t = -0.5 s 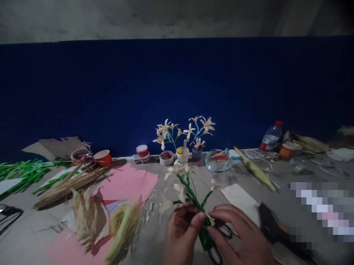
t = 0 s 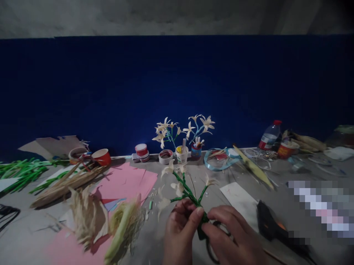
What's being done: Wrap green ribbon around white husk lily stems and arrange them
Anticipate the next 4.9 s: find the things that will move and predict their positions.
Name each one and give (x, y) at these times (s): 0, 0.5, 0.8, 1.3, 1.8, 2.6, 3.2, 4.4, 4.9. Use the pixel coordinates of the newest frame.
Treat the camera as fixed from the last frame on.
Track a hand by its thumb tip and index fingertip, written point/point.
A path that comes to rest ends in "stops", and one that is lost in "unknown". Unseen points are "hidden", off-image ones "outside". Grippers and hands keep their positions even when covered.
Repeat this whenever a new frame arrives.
white husk lily branch with green stems: (193, 198) (193, 198) (194, 199) (193, 201) (197, 206) (197, 202) (197, 205) (198, 209) (199, 200)
green satin ribbon: (204, 227) (202, 230) (207, 234) (219, 237) (228, 232) (220, 243) (226, 244) hidden (227, 239)
left hand: (199, 206)/(194, 207) (202, 208)/(195, 208) (203, 209)/(196, 207) (206, 216)/(198, 214) (214, 225)/(211, 221) (211, 219)/(204, 219) (211, 227)/(203, 224) (210, 229)/(210, 224) (210, 218)/(204, 221)
right hand: (212, 226)/(203, 228) (213, 228)/(202, 228) (215, 231)/(207, 236) (224, 231)/(220, 232) (219, 218)/(220, 220) (227, 234)/(215, 237) (228, 236)/(220, 237) unknown

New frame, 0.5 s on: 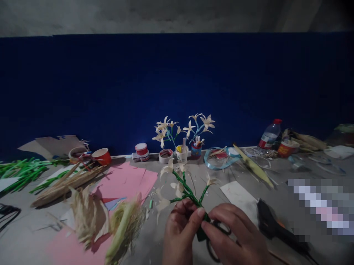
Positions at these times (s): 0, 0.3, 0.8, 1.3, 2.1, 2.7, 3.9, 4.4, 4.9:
white husk lily branch with green stems: (193, 197) (193, 198) (193, 200) (197, 205) (197, 202) (197, 204) (198, 208) (199, 199) (194, 200)
green satin ribbon: (202, 229) (207, 233) (219, 236) (228, 231) (220, 242) (226, 243) hidden (227, 238) (220, 227)
left hand: (202, 207)/(195, 208) (203, 208)/(196, 206) (206, 215)/(198, 213) (214, 224)/(211, 220) (211, 218)/(204, 218) (211, 226)/(203, 223) (210, 228)/(210, 223) (210, 217)/(204, 220) (207, 213)/(200, 213)
right hand: (213, 227)/(202, 227) (215, 230)/(207, 235) (224, 230)/(220, 231) (219, 217)/(220, 219) (227, 233)/(215, 236) (228, 235)/(220, 236) unknown

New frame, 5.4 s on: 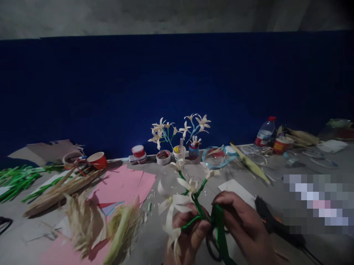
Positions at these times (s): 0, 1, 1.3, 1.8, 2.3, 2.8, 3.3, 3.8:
white husk lily branch with green stems: (194, 199) (192, 198) (183, 198) (186, 200) (189, 199) (188, 199) (186, 203) (184, 209)
green satin ribbon: (218, 223) (246, 220) (252, 188) (208, 217) (204, 208) (206, 206) (208, 206) (206, 209)
left hand: (205, 220)/(203, 220) (202, 213)/(203, 221) (192, 216)/(194, 212) (196, 216)/(195, 217) (197, 215)/(195, 212) (198, 215)/(196, 214) (196, 217)/(198, 219) (195, 225)/(199, 229)
right hand: (222, 210)/(216, 213) (253, 181)/(248, 191) (274, 172)/(269, 174) (241, 219)/(230, 196) (204, 223)/(210, 223) (203, 219)/(211, 224) (205, 218)/(212, 226) (206, 227)/(212, 229)

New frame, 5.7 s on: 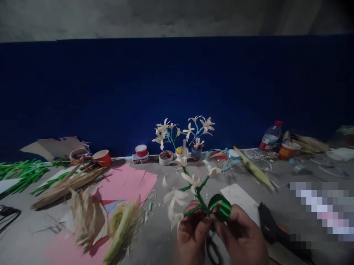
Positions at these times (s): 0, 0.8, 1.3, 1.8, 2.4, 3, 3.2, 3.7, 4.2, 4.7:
white husk lily branch with green stems: (199, 198) (195, 199) (196, 198) (197, 196) (197, 198) (198, 198) (197, 198) (196, 197) (188, 192) (190, 197)
green satin ribbon: (221, 206) (212, 217) (211, 226) (210, 235) (210, 242) (210, 241) (209, 241) (208, 244) (211, 228) (206, 225)
right hand: (214, 217)/(219, 227) (219, 208)/(225, 220) (205, 209)/(206, 209) (206, 208)/(210, 215) (212, 217)/(212, 220) (211, 214)/(212, 219) (228, 219)/(209, 217) (210, 214)/(208, 216) (219, 218)/(219, 224) (207, 218)/(209, 226)

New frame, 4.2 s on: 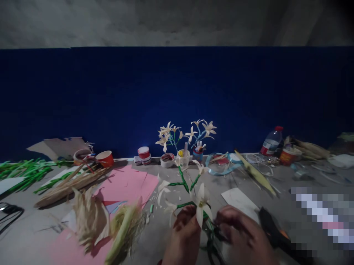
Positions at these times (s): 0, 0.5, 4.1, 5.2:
white husk lily branch with green stems: (190, 194) (191, 199) (182, 206) (181, 208)
green satin ribbon: (212, 230) (207, 227) (203, 209) (202, 214)
left hand: (201, 212)/(202, 213) (201, 220)/(198, 214) unknown
right hand: (220, 220)/(220, 227) (209, 220)/(210, 229) (203, 220)/(210, 227) (204, 225)/(212, 227)

